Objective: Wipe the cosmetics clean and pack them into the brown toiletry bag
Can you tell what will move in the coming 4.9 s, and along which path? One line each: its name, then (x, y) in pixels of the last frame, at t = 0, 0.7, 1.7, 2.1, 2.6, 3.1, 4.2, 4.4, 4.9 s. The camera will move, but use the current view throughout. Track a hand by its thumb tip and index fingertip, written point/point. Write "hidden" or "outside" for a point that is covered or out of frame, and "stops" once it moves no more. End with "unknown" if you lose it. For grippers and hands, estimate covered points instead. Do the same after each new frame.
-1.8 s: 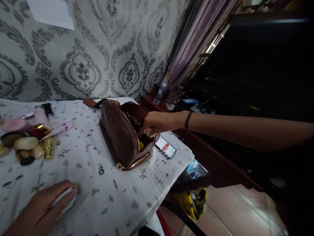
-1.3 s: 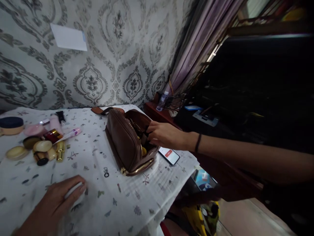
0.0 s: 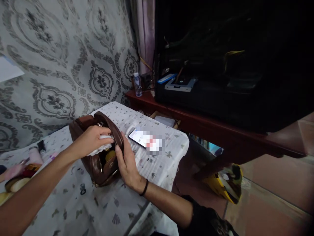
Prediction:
white wipe: (102, 146) (100, 148) (95, 146) (65, 171) (39, 221) (19, 192) (24, 224) (36, 218) (32, 231)
small cream jar with pale gold lid: (20, 187) (20, 187) (20, 187) (20, 187) (20, 187) hidden (56, 197) (66, 194) (61, 199)
left hand: (115, 139)/(120, 137) (118, 140)/(120, 138) (112, 137)/(110, 135) (75, 156)/(74, 155) (36, 219)/(50, 203) (25, 186)/(29, 179) (9, 209)/(35, 194) (27, 213)/(47, 190) (26, 205)/(49, 189)
right hand: (117, 146)/(120, 132) (119, 150)/(123, 132) (120, 152)/(124, 134) (122, 155)/(124, 135) (57, 227)/outside (50, 212)/(39, 218) (27, 225)/(36, 206) (46, 215)/(42, 203) (30, 232)/(34, 212)

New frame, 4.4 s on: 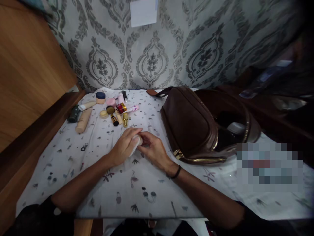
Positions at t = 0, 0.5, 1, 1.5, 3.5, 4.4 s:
white wipe: (136, 144) (128, 149) (135, 143) (129, 148) hidden (209, 145)
small cream jar with pale gold lid: (140, 140) (136, 141) (140, 141) (135, 145) (153, 164) (248, 152)
left hand: (136, 136)/(142, 129) (132, 129)/(139, 129) (142, 143)/(140, 130) (133, 130)/(136, 133) unknown
right hand: (136, 145)/(135, 135) (132, 149)/(134, 138) (140, 146)/(136, 140) (134, 149)/(131, 140) (184, 180)/(175, 150) (272, 155)/(284, 131)

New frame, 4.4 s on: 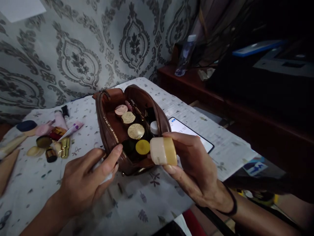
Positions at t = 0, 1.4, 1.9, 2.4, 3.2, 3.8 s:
left hand: (112, 161)/(121, 148) (112, 162)/(123, 149) (111, 163)/(121, 148) (111, 163)/(121, 148) (111, 167)/(119, 150) (103, 171)/(111, 149)

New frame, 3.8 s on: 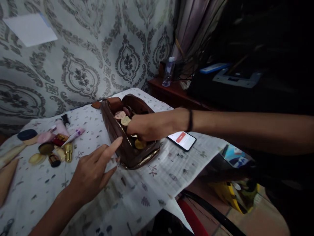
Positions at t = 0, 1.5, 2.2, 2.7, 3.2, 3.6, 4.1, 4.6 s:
white wipe: hidden hidden hidden outside (50, 200) (62, 179) (52, 193) (61, 185)
dark green bottle: hidden outside outside outside (71, 189) (72, 211) (63, 212) (70, 192)
left hand: (113, 159)/(120, 140) (7, 175)/(3, 171) outside outside (54, 193)/(56, 175) (67, 178)/(75, 168) (27, 175)/(59, 162) (66, 183)/(70, 169)
right hand: (139, 132)/(135, 143) (70, 196)/(74, 192) (75, 195)/(78, 193) (70, 193)/(73, 186) (68, 183)/(70, 179) (61, 219)/(71, 206) (59, 214)/(61, 194) (71, 197)/(77, 184)

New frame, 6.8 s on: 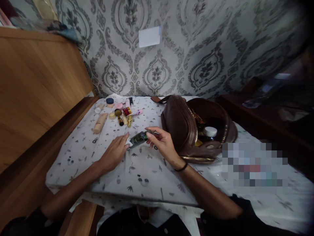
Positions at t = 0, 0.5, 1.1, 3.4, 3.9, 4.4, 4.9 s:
white wipe: (129, 142) (132, 141) (134, 135) hidden (182, 128) (190, 156) hidden
dark green bottle: (139, 139) (142, 138) (142, 136) (150, 133) (296, 134) (234, 116) (193, 120)
left hand: (128, 145)/(131, 133) (134, 145)/(134, 131) (134, 140)/(139, 126) unknown
right hand: (146, 134)/(145, 131) (148, 133)/(146, 130) (143, 137)/(147, 136) (157, 141)/(158, 129) outside (240, 105)/(235, 104) (190, 110)/(189, 109)

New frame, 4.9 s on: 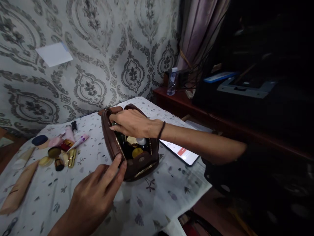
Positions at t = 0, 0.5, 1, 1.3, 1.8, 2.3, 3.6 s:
left hand: (103, 182)/(124, 164) (102, 184)/(129, 161) (100, 184)/(125, 164) (100, 185)/(125, 164) (94, 197)/(121, 170) (52, 186)/(61, 168) unknown
right hand: (112, 127)/(114, 125) (118, 134)/(118, 132) (118, 130)/(115, 130) (116, 130)/(115, 129) (117, 131)/(113, 129) (102, 134)/(111, 140) (81, 200)/(86, 205)

